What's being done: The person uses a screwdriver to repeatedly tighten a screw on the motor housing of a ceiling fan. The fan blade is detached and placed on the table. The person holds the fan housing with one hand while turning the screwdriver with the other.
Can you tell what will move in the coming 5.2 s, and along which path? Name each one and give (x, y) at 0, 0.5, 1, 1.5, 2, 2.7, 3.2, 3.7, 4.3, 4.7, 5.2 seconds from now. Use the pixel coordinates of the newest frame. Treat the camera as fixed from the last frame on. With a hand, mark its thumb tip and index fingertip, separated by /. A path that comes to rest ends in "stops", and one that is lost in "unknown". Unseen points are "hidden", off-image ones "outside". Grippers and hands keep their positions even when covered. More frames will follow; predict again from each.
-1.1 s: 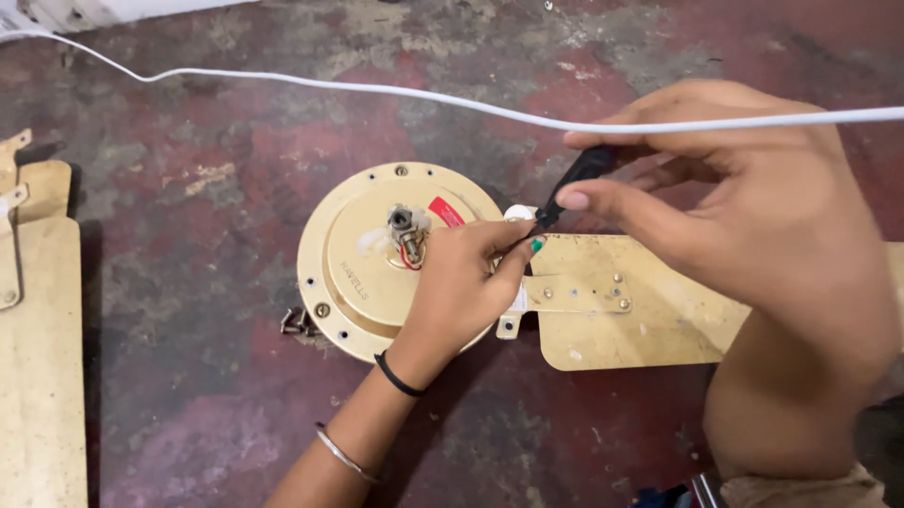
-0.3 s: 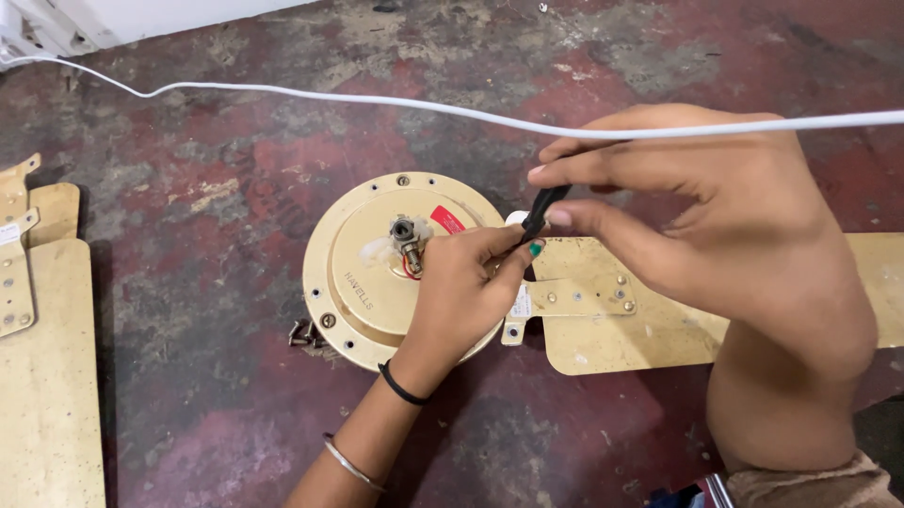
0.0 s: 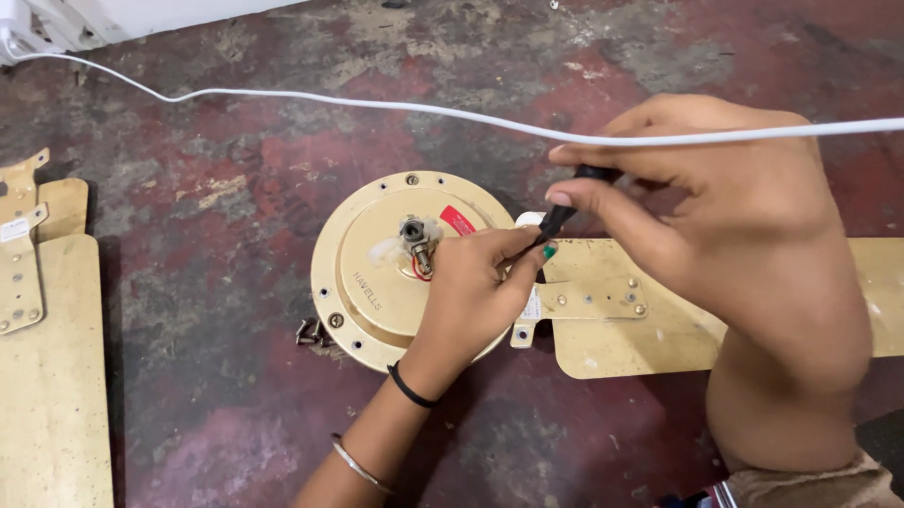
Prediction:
black-handled screwdriver: (557, 217) (554, 214) (562, 215) (554, 212) (551, 211) (568, 211) (558, 228) (573, 240) (570, 213) (561, 211) (566, 199)
left hand: (540, 252)/(539, 233) (539, 252)/(537, 235) (537, 250)/(537, 228) (537, 250)/(543, 228) (536, 249)/(540, 227) (526, 370)/(523, 323) (513, 369)/(519, 331) (508, 373)/(521, 331) (572, 248)/(551, 219) (554, 243)/(550, 206) (556, 236)/(551, 194)
right hand: (571, 190)/(566, 145) (596, 197)/(561, 152) (629, 184)/(585, 140) (625, 164)/(587, 136) (621, 170)/(565, 136) (653, 191)/(596, 167) (616, 204)/(577, 173) (588, 208)/(653, 210) (567, 218)/(624, 221) (613, 201)/(576, 165) (559, 125)/(623, 167)

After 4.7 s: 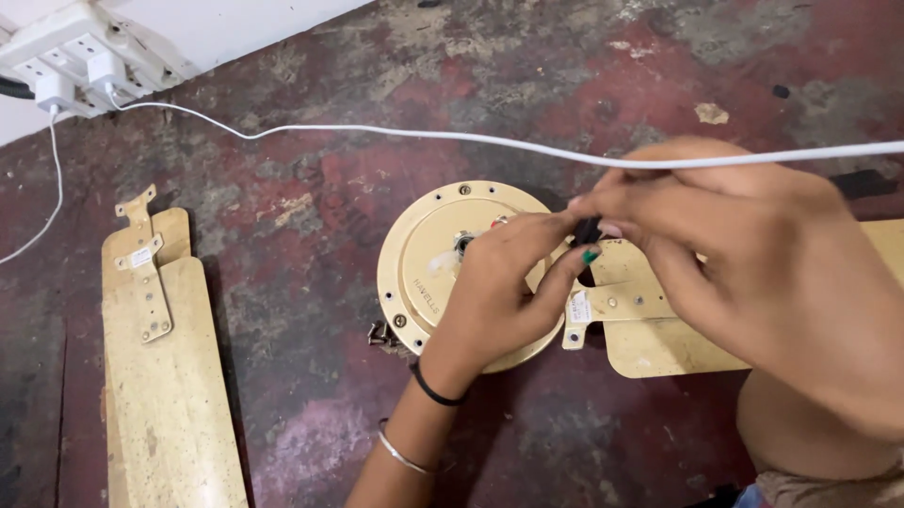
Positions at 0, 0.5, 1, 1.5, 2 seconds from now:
black-handled screwdriver: (586, 231) (591, 219) (593, 232) (584, 230) (566, 219)
left hand: (584, 256)/(579, 221) (587, 247)/(579, 209) (560, 260)/(574, 220) (563, 347)/(569, 326) (566, 345)/(569, 326)
right hand: (633, 227)/(593, 197) (577, 154)/(644, 191) (604, 225)/(588, 190) (564, 172)/(652, 191) (618, 201)/(557, 175)

